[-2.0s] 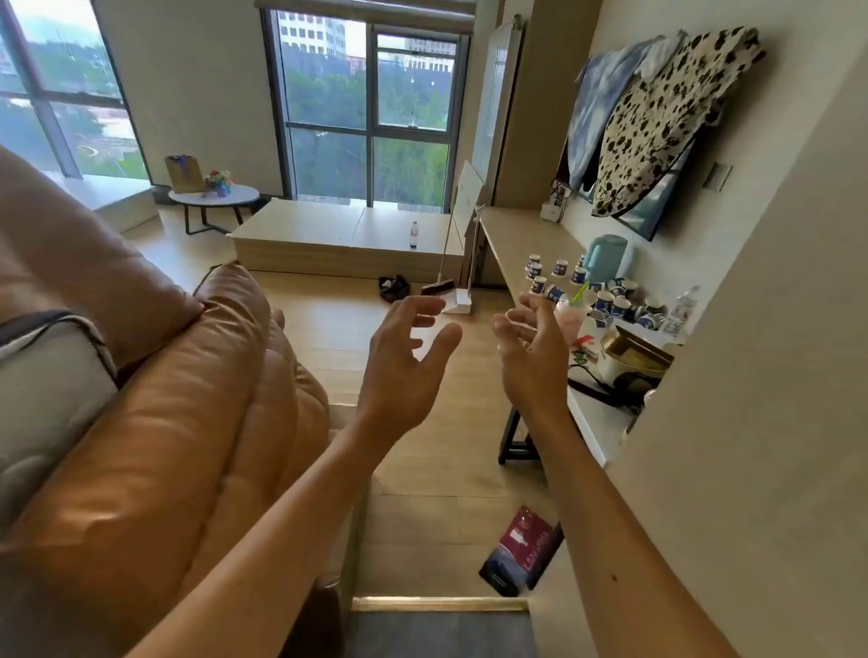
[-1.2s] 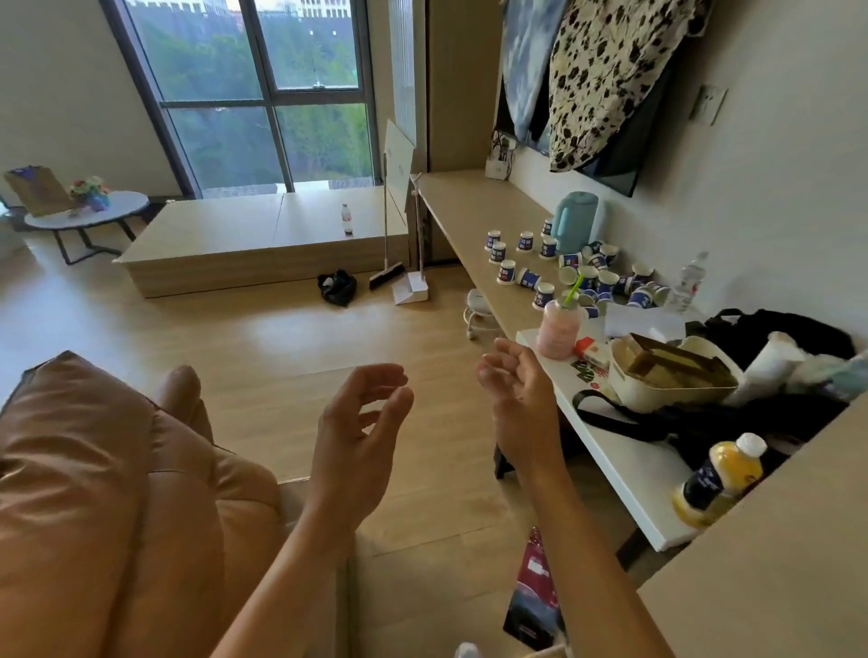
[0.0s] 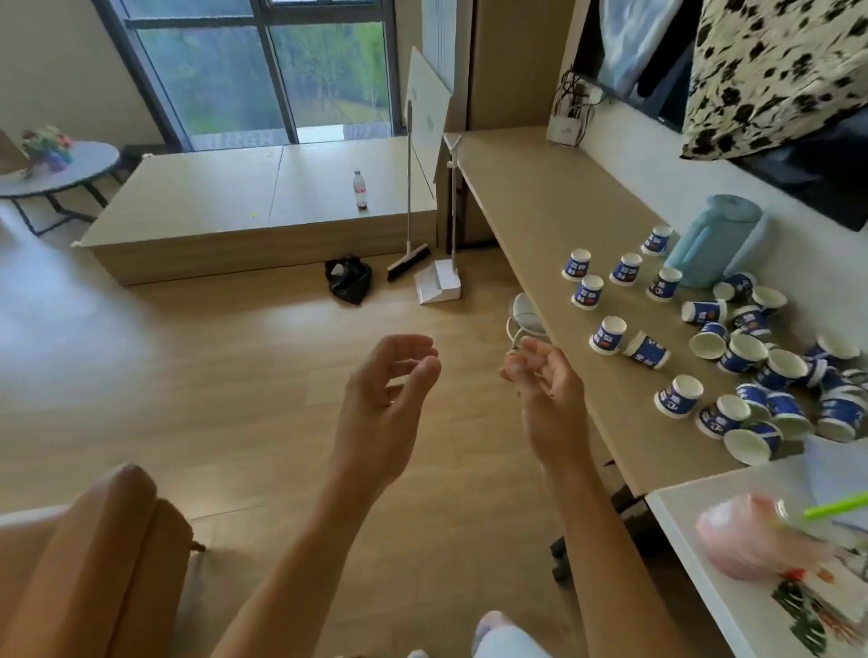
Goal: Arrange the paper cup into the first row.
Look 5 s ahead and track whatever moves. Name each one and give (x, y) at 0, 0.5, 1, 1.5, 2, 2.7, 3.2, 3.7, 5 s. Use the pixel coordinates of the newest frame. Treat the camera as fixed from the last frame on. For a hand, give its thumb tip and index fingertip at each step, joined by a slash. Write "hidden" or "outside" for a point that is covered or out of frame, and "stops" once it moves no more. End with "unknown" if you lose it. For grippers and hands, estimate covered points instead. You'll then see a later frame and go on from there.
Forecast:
blue and white paper cup: (656, 240) (656, 240) (656, 240) (656, 240) (656, 240) (656, 240) (653, 238) (634, 232) (600, 155)
left hand: (431, 359)/(436, 347) (466, 208)/(469, 205) (496, 147)/(500, 149) (531, 102)/(538, 106) (579, 102)/(584, 105) (604, 115)/(608, 124) (603, 128)/(605, 137) (602, 142)/(603, 150) (607, 147)/(611, 153)
right hand: (510, 356)/(518, 337) (499, 214)/(503, 209) (516, 169)/(521, 172) (550, 146)/(557, 148) (595, 145)/(602, 148) (629, 177)/(638, 181) (648, 231)/(667, 227) (633, 227)/(649, 226) (568, 255)/(579, 265)

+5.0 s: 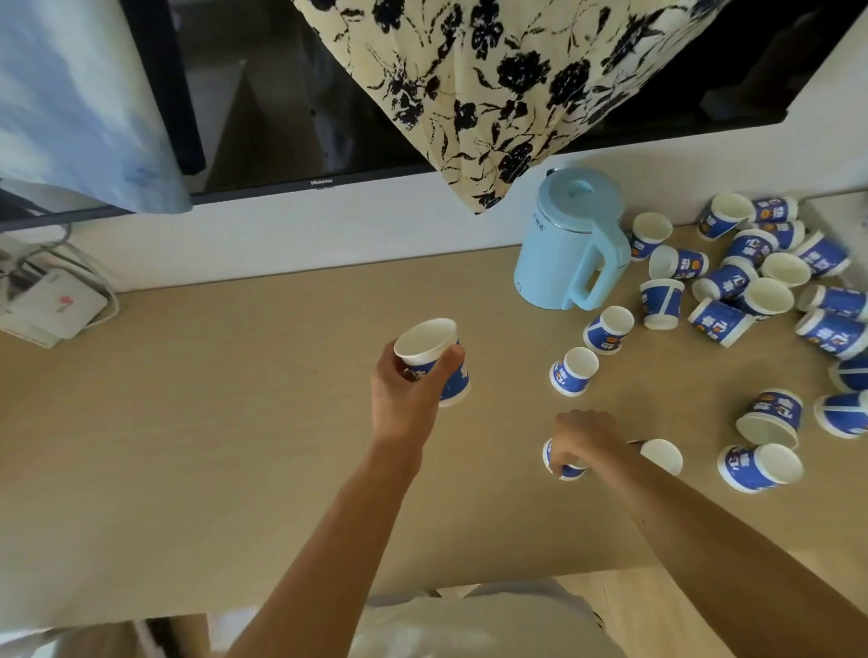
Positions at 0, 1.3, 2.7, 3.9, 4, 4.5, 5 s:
blue and white paper cup: (434, 361) (154, 356) (167, 284) stops
blue and white paper cup: (564, 459) (268, 348) (211, 301) (208, 279) stops
left hand: (459, 350)/(432, 332) (182, 360)/(146, 349) (186, 291)/(159, 282) (185, 354)/(152, 339) (183, 357)/(152, 342) (176, 363)/(150, 353) (170, 369)/(159, 355)
right hand: (566, 473)/(569, 450) (260, 373)/(271, 331) (210, 321)/(213, 291) (206, 296)/(220, 270) (205, 294)/(221, 267) (220, 315)/(241, 287) (269, 354)/(295, 322)

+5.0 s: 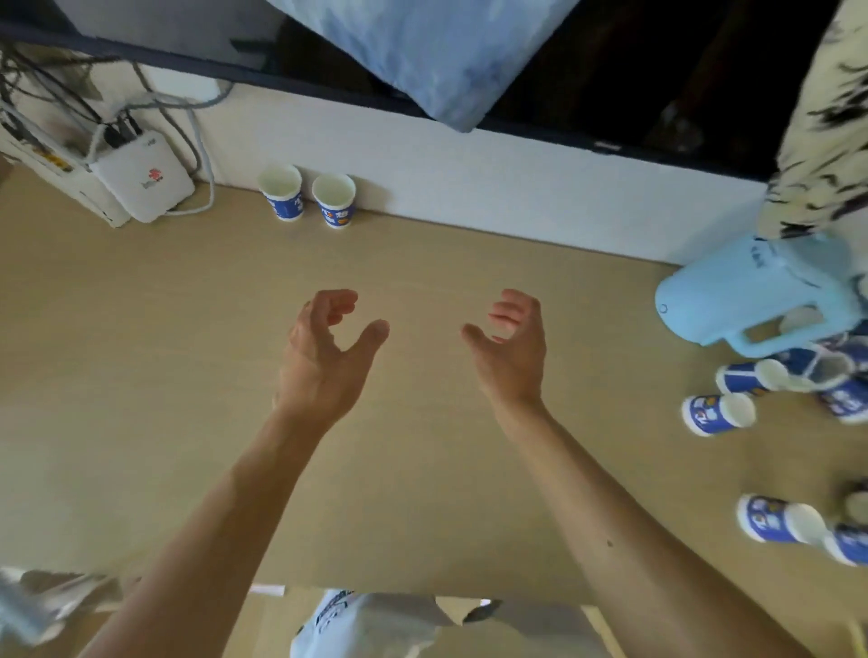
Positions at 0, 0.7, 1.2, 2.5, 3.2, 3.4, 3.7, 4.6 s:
blue and white paper cup: (717, 412) (717, 412) (708, 412) (756, 415) (731, 418) (691, 410) (580, 383) (373, 295)
blue and white paper cup: (780, 520) (780, 520) (780, 520) (795, 534) (765, 455) (748, 423) (692, 374) (416, 253)
left hand: (380, 321)/(354, 297) (716, 434)/(677, 404) (831, 454)/(788, 430) (845, 431)/(777, 405) (809, 433)/(760, 397) (764, 425)/(721, 390) (644, 403)/(601, 369) (400, 303)/(371, 274)
right hand: (465, 326)/(501, 296) (712, 422)/(735, 392) (727, 442)/(741, 391) (785, 537)/(789, 505) (787, 475)/(765, 445) (771, 455)/(742, 402) (696, 408)/(680, 358) (403, 279)/(416, 245)

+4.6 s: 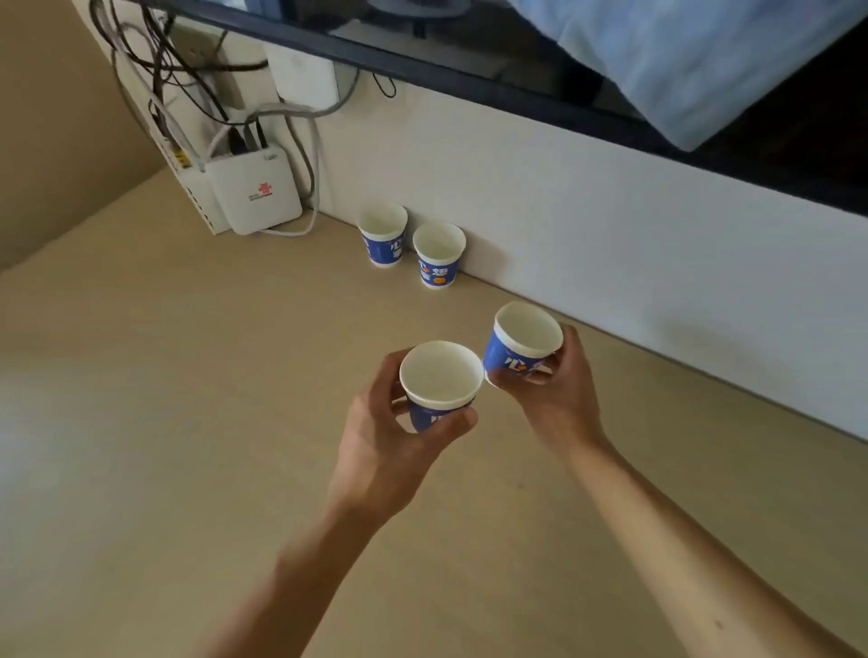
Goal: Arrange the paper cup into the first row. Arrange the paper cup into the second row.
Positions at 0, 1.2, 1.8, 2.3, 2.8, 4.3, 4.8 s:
blue and white paper cup: (441, 387) (414, 378) (434, 366) (546, 347) (576, 317) stops
blue and white paper cup: (521, 345) (504, 283) stops
left hand: (473, 416)/(444, 358) (443, 401)/(419, 351) (459, 388)/(436, 337) (537, 388)/(500, 328) (531, 390)/(500, 344) outside outside
right hand: (492, 375)/(524, 334) (480, 302)/(522, 284) (480, 397)/(487, 342) (519, 368)/(554, 328) (548, 334)/(597, 310) outside outside

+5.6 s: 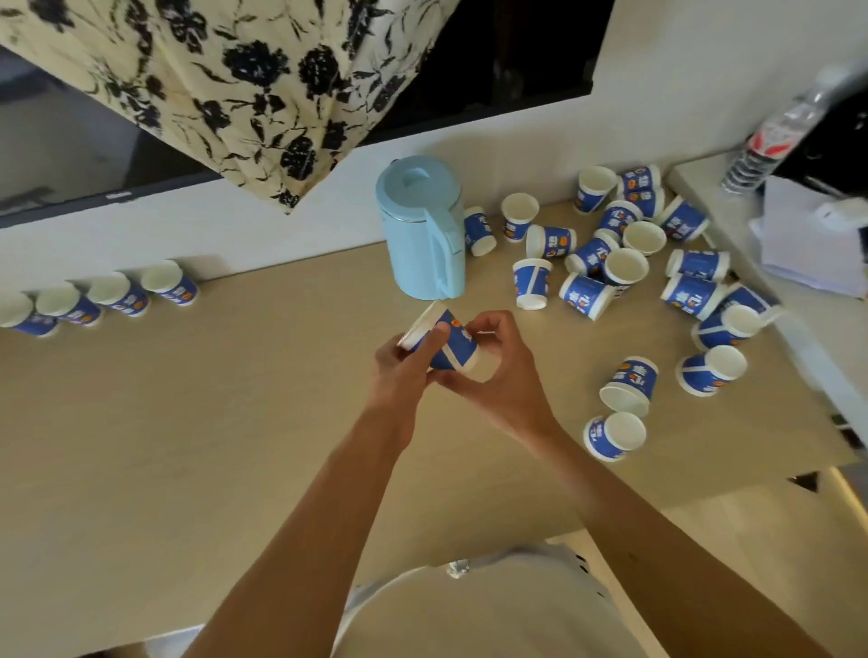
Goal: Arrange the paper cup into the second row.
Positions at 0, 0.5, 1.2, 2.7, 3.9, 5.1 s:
blue and white paper cup: (441, 339) (501, 362) (397, 375) (102, 374) (6, 381) outside
blue and white paper cup: (614, 436) (612, 443) (494, 384) (220, 280) (220, 273) (220, 273)
left hand: (445, 331)/(450, 331) (521, 364)/(491, 344) (420, 377)/(392, 357) (170, 392)/(133, 366) (54, 382)/(21, 371) (41, 348)/outside
right hand: (436, 376)/(468, 331) (597, 448)/(594, 405) (497, 403)/(498, 366) (220, 301)/(228, 278) (139, 350)/(130, 328) (83, 354)/(74, 335)

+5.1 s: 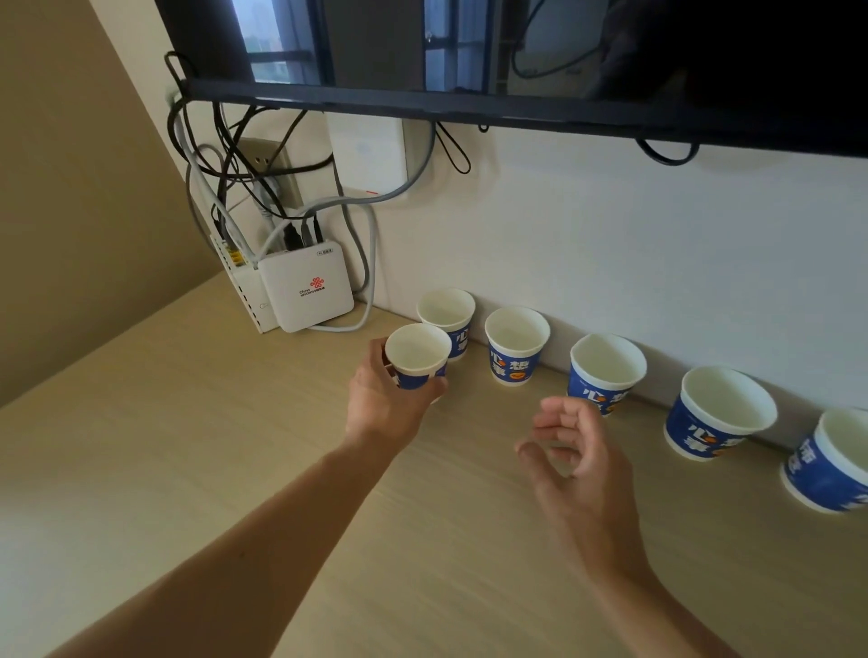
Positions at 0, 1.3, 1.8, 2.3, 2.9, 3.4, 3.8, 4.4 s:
blue and white paper cup: (418, 358) (479, 401) stops

